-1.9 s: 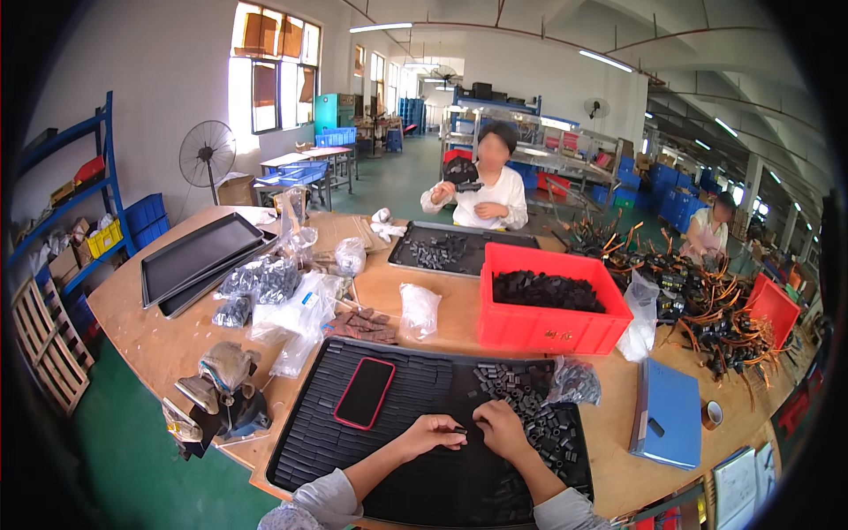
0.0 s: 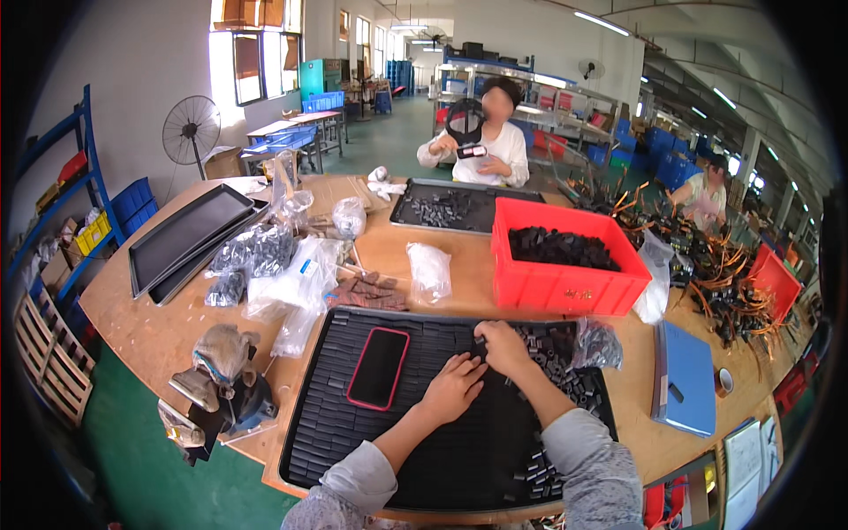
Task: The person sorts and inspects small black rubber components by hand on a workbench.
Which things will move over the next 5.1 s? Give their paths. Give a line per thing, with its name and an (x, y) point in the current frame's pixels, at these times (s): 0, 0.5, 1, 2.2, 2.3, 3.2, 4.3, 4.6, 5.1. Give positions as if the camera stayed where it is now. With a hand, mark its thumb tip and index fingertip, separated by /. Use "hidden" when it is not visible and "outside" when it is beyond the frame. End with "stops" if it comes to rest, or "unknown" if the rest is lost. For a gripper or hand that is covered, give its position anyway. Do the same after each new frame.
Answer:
small black rubber sleeve: hidden hidden (588, 363) (490, 403) (491, 397) hidden hidden hidden hidden
left hand: (480, 385)/(485, 365) (475, 384)/(480, 366) (496, 404)/(500, 383) (491, 412)/(493, 406) (491, 405)/(494, 401) (470, 366)/(480, 358) (483, 424)/(472, 423) (490, 418)/(476, 418) (481, 434)/(480, 426)
right hand: (483, 344)/(482, 333) (544, 398)/(538, 386) (590, 366)/(591, 356) (500, 400)/(499, 390) (499, 401)/(502, 389) (504, 405)/(512, 403) (516, 398)/(520, 389) (509, 392)/(506, 380) (481, 414)/(482, 410)

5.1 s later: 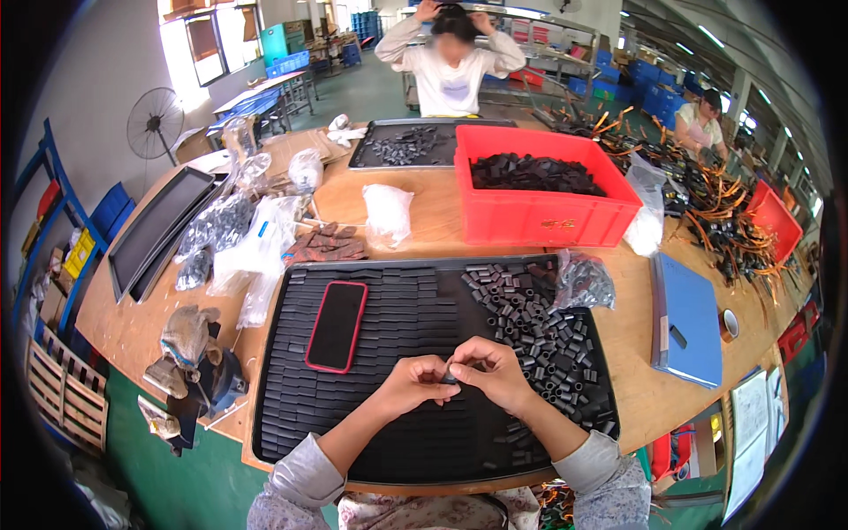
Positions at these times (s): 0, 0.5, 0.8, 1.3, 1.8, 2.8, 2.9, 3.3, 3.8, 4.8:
clear plastic bag of small dark parts: (583, 282) (583, 282) (583, 282) (583, 282) (583, 282) (602, 282) (644, 294) (624, 287) stops
left hand: (455, 391)/(454, 382) (448, 387)/(454, 377) (456, 369)/(463, 366) (439, 294)/(450, 289) (424, 356)/(446, 331) (426, 370)/(442, 344) (437, 368)/(455, 343) (429, 369)/(446, 346) (428, 367)/(447, 345) (467, 375)/(474, 352)
right hand: (451, 369)/(453, 364) (459, 374)/(462, 367) (464, 371)/(465, 365) (495, 326)/(499, 312) (516, 306)/(519, 295) (597, 281)/(598, 265) (603, 282)/(608, 266) (458, 284)/(457, 268) (513, 326)/(515, 318) (540, 306)/(535, 298)

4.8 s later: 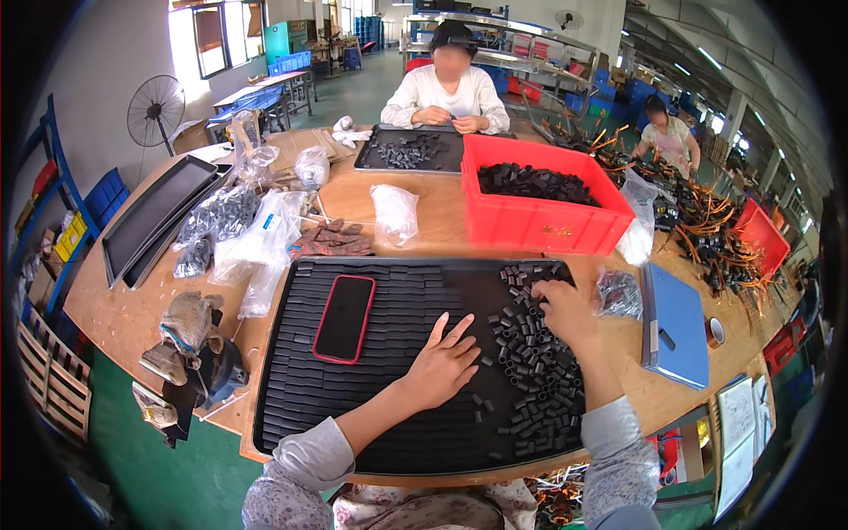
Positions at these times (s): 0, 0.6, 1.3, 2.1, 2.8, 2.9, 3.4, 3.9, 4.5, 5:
small black rubber sleeve: hidden hidden hidden hidden (537, 304) (488, 325) (472, 347) (473, 351) (465, 322) hidden
left hand: (474, 370)/(480, 349) (465, 357)/(451, 354) (465, 371)/(464, 364) (450, 284)/(460, 276) (472, 341)/(477, 329) (475, 342)/(480, 338) (476, 353)/(466, 356) (472, 363)/(474, 355) (463, 324)/(471, 315) (444, 285)/(456, 280)
right hand: (542, 308)/(538, 300) (484, 334)/(486, 319) (468, 350)/(469, 346) (483, 335)/(486, 332) (536, 310)/(540, 299) (498, 333)/(499, 320) (496, 348)/(491, 335) (483, 346)/(480, 335) (508, 315)/(512, 301) (533, 314)/(530, 304)

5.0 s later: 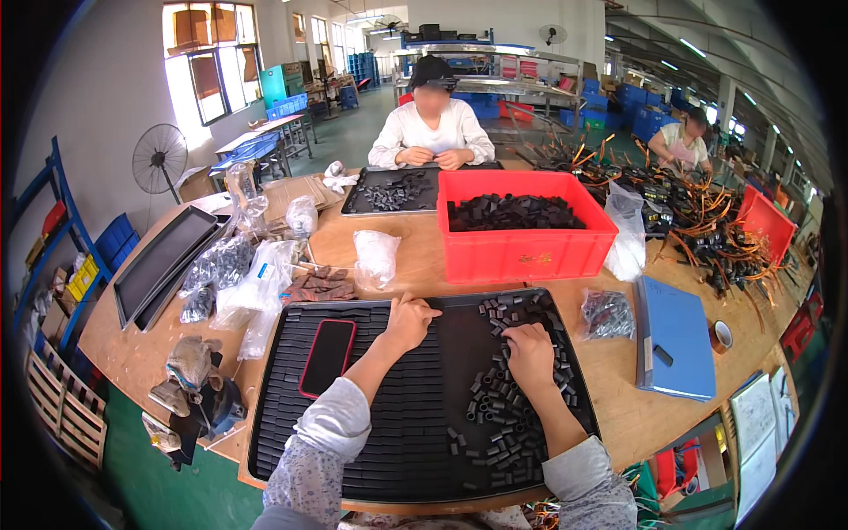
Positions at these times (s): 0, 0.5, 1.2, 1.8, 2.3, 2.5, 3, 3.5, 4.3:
small black rubber sleeve: hidden hidden hidden hidden hidden hidden hidden (427, 443) (444, 458)
left hand: (426, 322)/(437, 316) (444, 377)/(440, 381) (444, 393)/(450, 387) (429, 308)/(444, 301) (414, 327)/(435, 314) (425, 362)/(440, 348) (442, 425)/(451, 408) (429, 448)/(417, 453) (441, 468)/(448, 460)
right hand: (512, 343)/(507, 334) (469, 364)/(477, 357) (450, 384)/(449, 378) (465, 385)/(464, 381) (452, 445)/(454, 432) (466, 411)/(469, 404) (518, 334)/(517, 329) (459, 470)/(460, 457) (466, 458)/(471, 449)

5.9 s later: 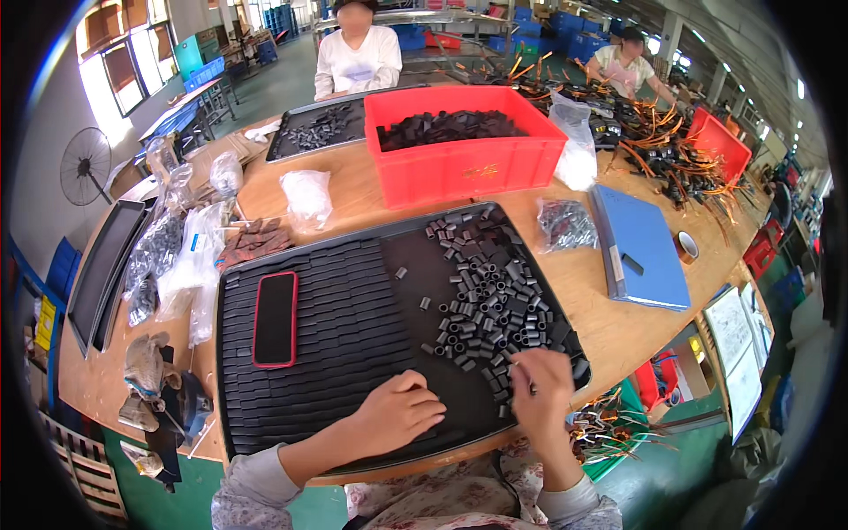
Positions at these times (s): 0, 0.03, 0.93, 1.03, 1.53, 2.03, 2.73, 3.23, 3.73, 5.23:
small black rubber sleeve: (531, 386) (543, 377) (426, 406) (436, 406) (439, 411) (435, 417) hidden hidden hidden hidden
left hand: (440, 423)/(447, 409) (437, 417)/(444, 403) (430, 416)/(419, 418) (435, 416)/(428, 416) (435, 424)/(437, 418) (437, 425)/(440, 419) (436, 414)/(440, 412) (438, 417)/(448, 406) (441, 423)/(437, 420) (425, 399)/(433, 389)
right hand: (520, 368)/(520, 358) (534, 362)/(535, 353) (480, 382)/(475, 365) (472, 389)/(465, 373) (450, 406)/(453, 399) (448, 410)/(446, 406) (459, 424)/(451, 414) (569, 365)/(574, 351) (452, 416)/(455, 400) (455, 410)/(457, 399)

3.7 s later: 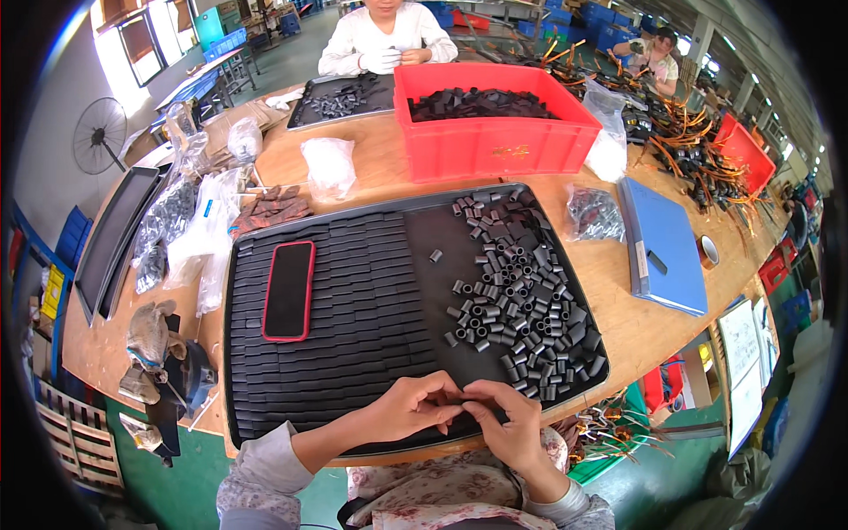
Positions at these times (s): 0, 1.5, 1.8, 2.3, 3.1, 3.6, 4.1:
left hand: (456, 411)/(451, 406) (442, 385)/(451, 375) (451, 403)/(461, 391) (451, 413)/(458, 404) (438, 388)/(433, 387) (434, 397)/(434, 388) (436, 397)/(438, 389)
right hand: (468, 404)/(473, 388) (471, 398)/(474, 387) (519, 379)/(522, 368) (578, 372)/(586, 369) (494, 390)/(493, 376) (429, 388)/(436, 380) (443, 387)/(449, 378)

